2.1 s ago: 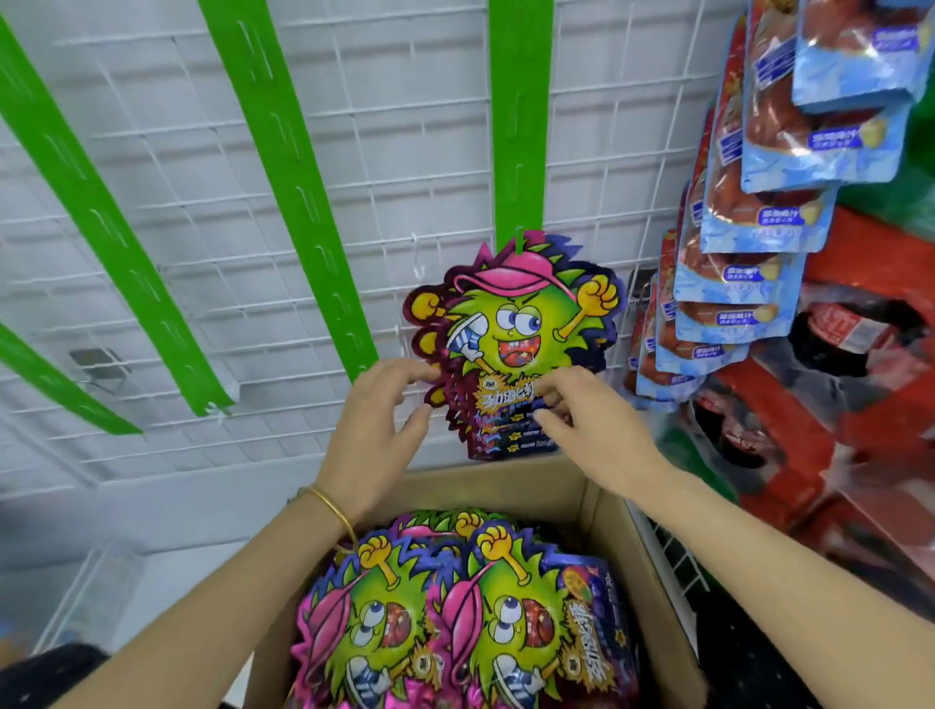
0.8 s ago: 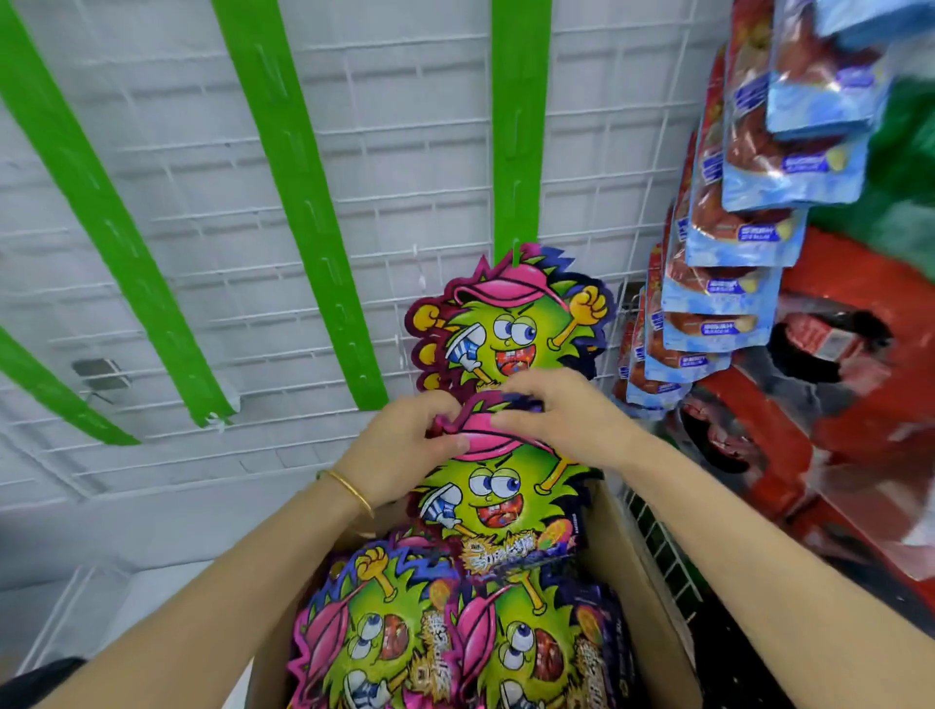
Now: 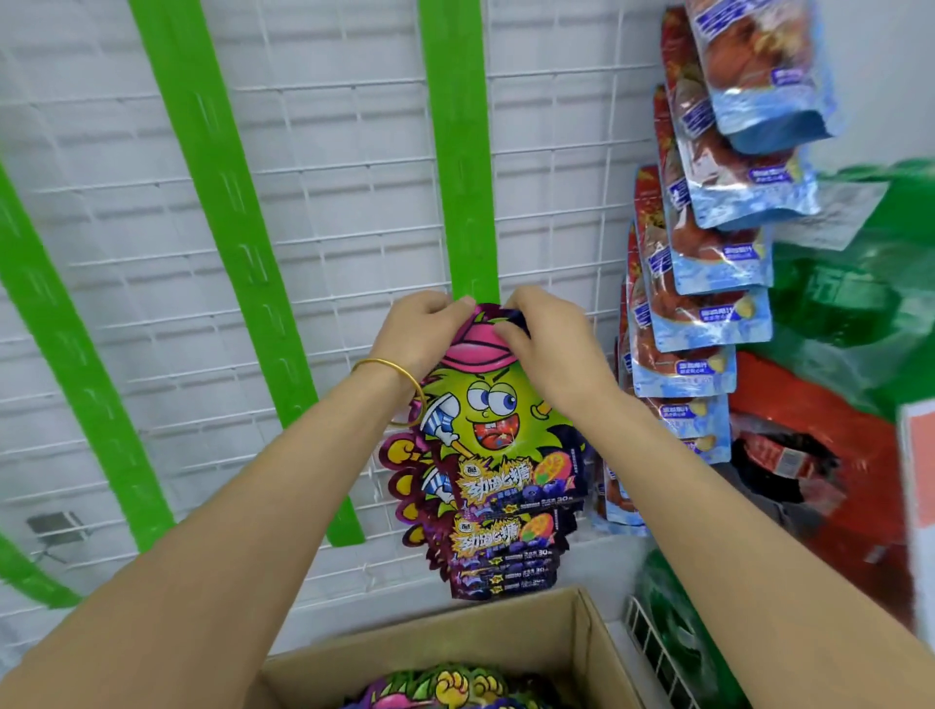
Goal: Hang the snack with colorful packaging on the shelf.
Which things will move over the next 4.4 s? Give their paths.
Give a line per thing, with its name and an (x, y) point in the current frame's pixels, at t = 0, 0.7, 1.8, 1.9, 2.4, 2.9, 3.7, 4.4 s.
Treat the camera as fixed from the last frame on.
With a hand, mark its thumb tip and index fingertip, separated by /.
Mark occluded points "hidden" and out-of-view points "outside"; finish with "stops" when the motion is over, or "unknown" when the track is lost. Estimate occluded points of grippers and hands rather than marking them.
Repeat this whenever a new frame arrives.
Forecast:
green monster candy bag: (494, 415) (487, 441) (483, 433) (483, 433) (483, 433) (483, 433) hidden hidden
green monster candy bag: hidden hidden outside outside outside (467, 633) (490, 373) (488, 396)
left hand: (473, 295)/(466, 325) (454, 363)/(457, 334) (340, 684)/(360, 634) (349, 684)/(363, 640) outside (433, 590)/(423, 585) (480, 236)/(456, 267) (465, 281)/(467, 266)
right hand: (496, 315)/(506, 313) (494, 348)/(501, 340) outside/(478, 666) outside/(465, 680) (480, 666)/(482, 670) (492, 545)/(470, 529) (498, 269)/(508, 269) (497, 301)/(510, 295)

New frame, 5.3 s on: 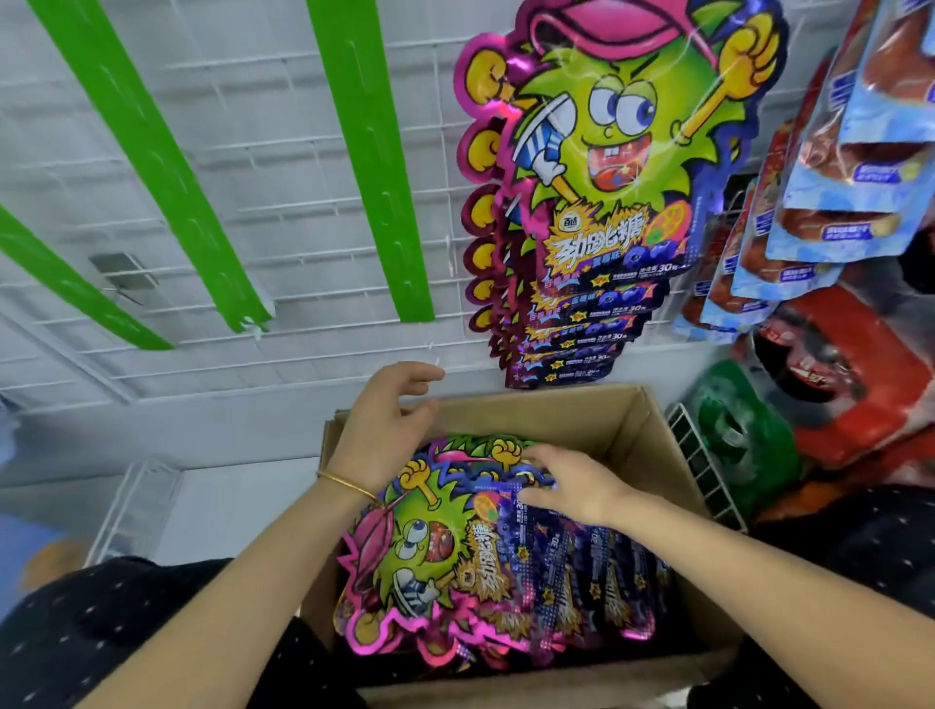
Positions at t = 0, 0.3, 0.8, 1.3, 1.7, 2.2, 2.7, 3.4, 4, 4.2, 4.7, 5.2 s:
green monster candy bag: (428, 547) (421, 560) (429, 564) (475, 424) (559, 381) (700, 8) outside (644, 45) (632, 70) stops
green monster candy bag: hidden hidden hidden (451, 558) (451, 558) (451, 558) (451, 558) (451, 558) (451, 558) (444, 564) (476, 468) (561, 344)
left hand: (432, 398)/(444, 370) (421, 404)/(434, 380) (422, 406)/(435, 385) (414, 386)/(398, 375) (507, 316)/(503, 329) outside outside outside (418, 407)/(426, 380) (418, 408)/(424, 386) (436, 401)/(415, 384) (534, 280)/(520, 275)
right hand: (515, 492)/(523, 449) (487, 528)/(495, 477) (482, 556)/(508, 520) (545, 435)/(542, 428) (565, 295)/(559, 230) outside outside outside (503, 514)/(510, 473) (492, 541)/(498, 490) (531, 454)/(533, 456) (575, 266)/(570, 229)

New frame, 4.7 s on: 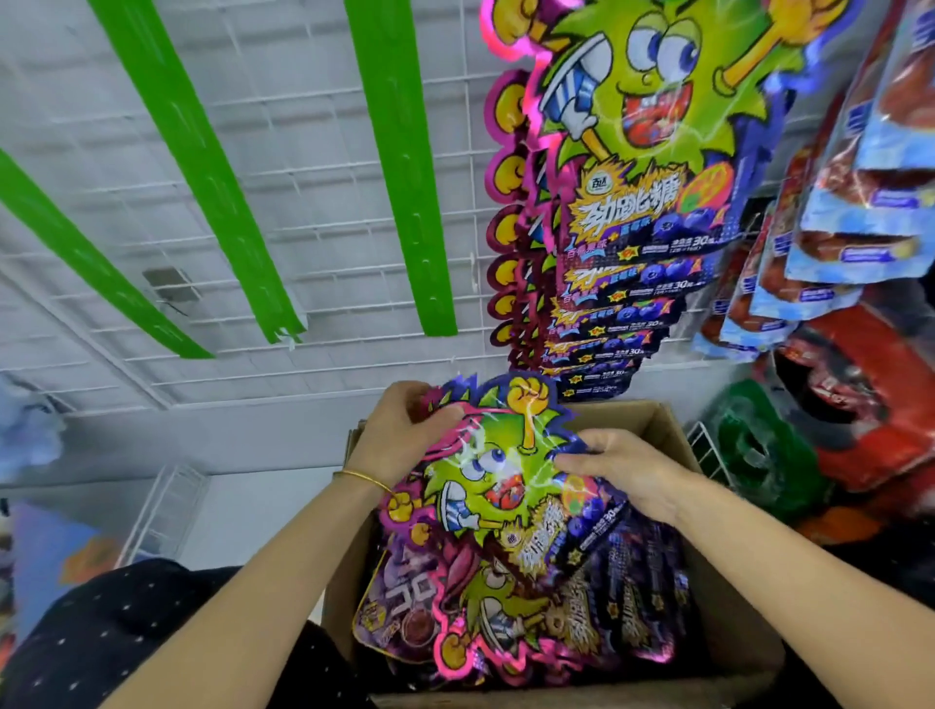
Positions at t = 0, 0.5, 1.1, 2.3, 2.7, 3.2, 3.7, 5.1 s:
green monster candy bag: (498, 475) (585, 356) outside outside outside outside stops
green monster candy bag: (505, 611) (505, 611) (505, 611) (505, 611) (505, 611) (505, 611) (515, 583) (636, 194)
left hand: (458, 410)/(438, 393) (558, 295)/(545, 291) outside outside outside (416, 340)/(422, 295) (411, 415)/(427, 390) outside
right hand: (550, 464)/(553, 467) (598, 282)/(593, 248) outside outside outside (554, 422)/(546, 401) (519, 529)/(526, 488) (737, 11)/outside

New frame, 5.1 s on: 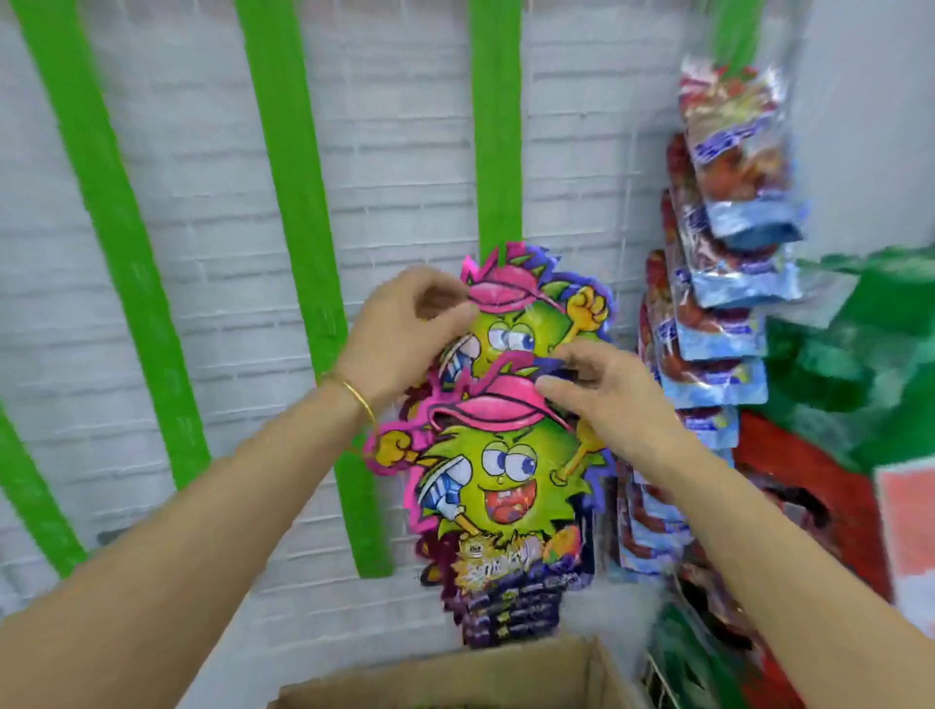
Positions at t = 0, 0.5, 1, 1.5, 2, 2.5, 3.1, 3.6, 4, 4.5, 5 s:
green monster candy bag: (501, 475) (510, 302) (512, 295) (524, 336) (524, 336) (524, 336) (524, 336) (524, 336) hidden hidden hidden
green monster candy bag: hidden hidden hidden hidden outside outside (456, 689) (513, 384) (508, 240) (511, 233) (510, 246)
left hand: (476, 311)/(471, 295) (495, 147)/(493, 171) (491, 136)/(489, 163) (445, 239)/(435, 187) (396, 698)/(408, 660) outside/(419, 700) (448, 626)/(441, 623) (477, 182)/(468, 168) (479, 68)/(479, 93) (483, 74)/(480, 87) (488, 71)/(483, 96)
right hand: (532, 385)/(532, 378) (523, 176)/(529, 176) (527, 158)/(535, 162) (556, 222)/(571, 187) outside/(515, 693) outside (520, 623)/(510, 585) (544, 286)/(551, 295) (523, 107)/(551, 126) (535, 74)/(548, 91) (526, 83)/(554, 105)

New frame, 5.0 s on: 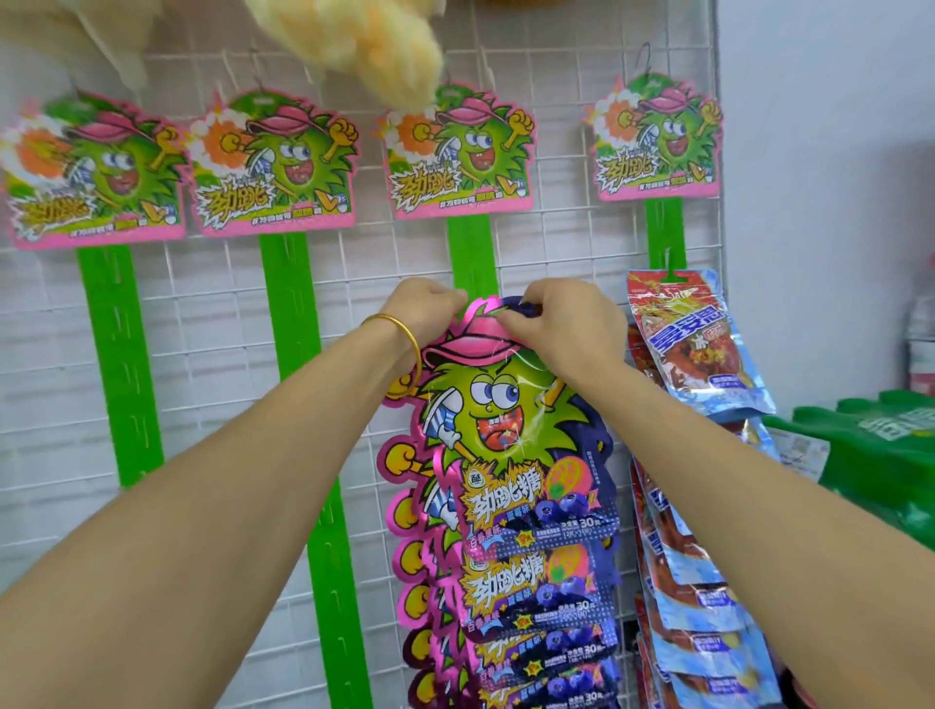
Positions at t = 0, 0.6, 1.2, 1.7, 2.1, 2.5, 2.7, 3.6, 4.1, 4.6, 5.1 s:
green monster candy bag: (500, 415) (502, 443) (538, 534) (538, 534) (538, 534) (538, 534) (538, 534) hidden hidden hidden hidden
green monster candy bag: outside outside outside outside outside outside outside (498, 375) (490, 357) (491, 389) (491, 387)
left hand: (466, 293)/(463, 316) (466, 302)/(466, 303) outside outside outside outside outside (453, 250)/(459, 267) (460, 259)/(461, 270) (457, 257)/(458, 269) (433, 378)/(433, 329)
right hand: (498, 303)/(524, 314) (494, 330)/(527, 338) outside outside outside outside outside (495, 277)/(510, 275) (484, 246)/(495, 246) (484, 280)/(496, 285) (509, 321)/(534, 289)

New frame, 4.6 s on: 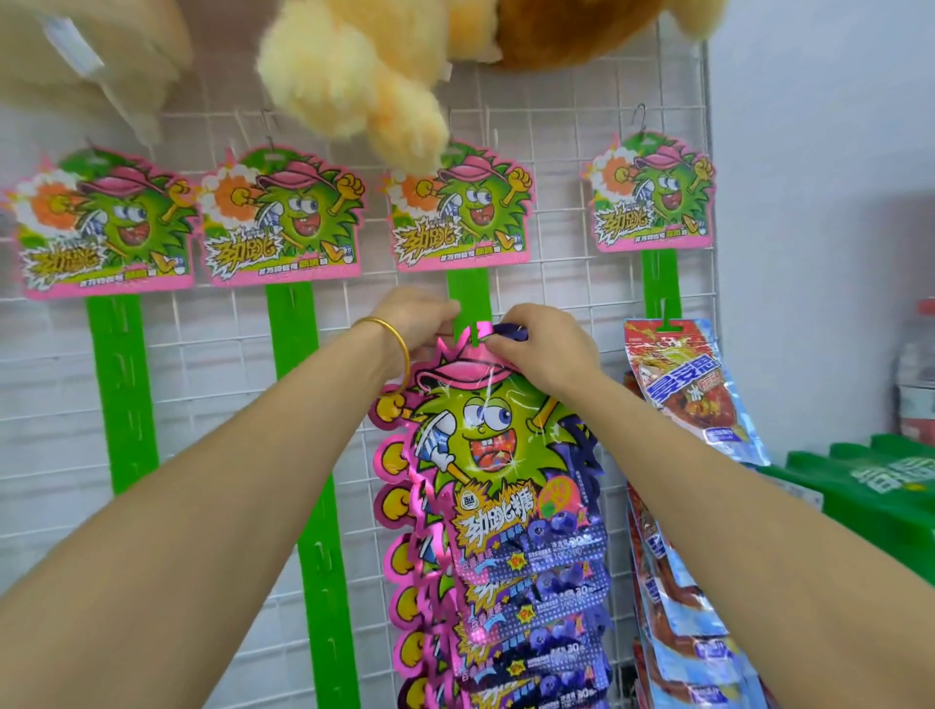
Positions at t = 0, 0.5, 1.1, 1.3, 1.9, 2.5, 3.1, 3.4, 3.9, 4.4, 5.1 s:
left hand: (459, 305)/(459, 319) (434, 430)/(435, 381) (470, 667)/(434, 563) (481, 651)/(438, 549) (467, 662)/(436, 559) outside outside outside outside outside outside
right hand: (485, 329)/(497, 332) (510, 373)/(534, 340) (573, 622)/(608, 540) (566, 602)/(611, 525) (558, 619)/(595, 540) outside outside outside outside outside outside

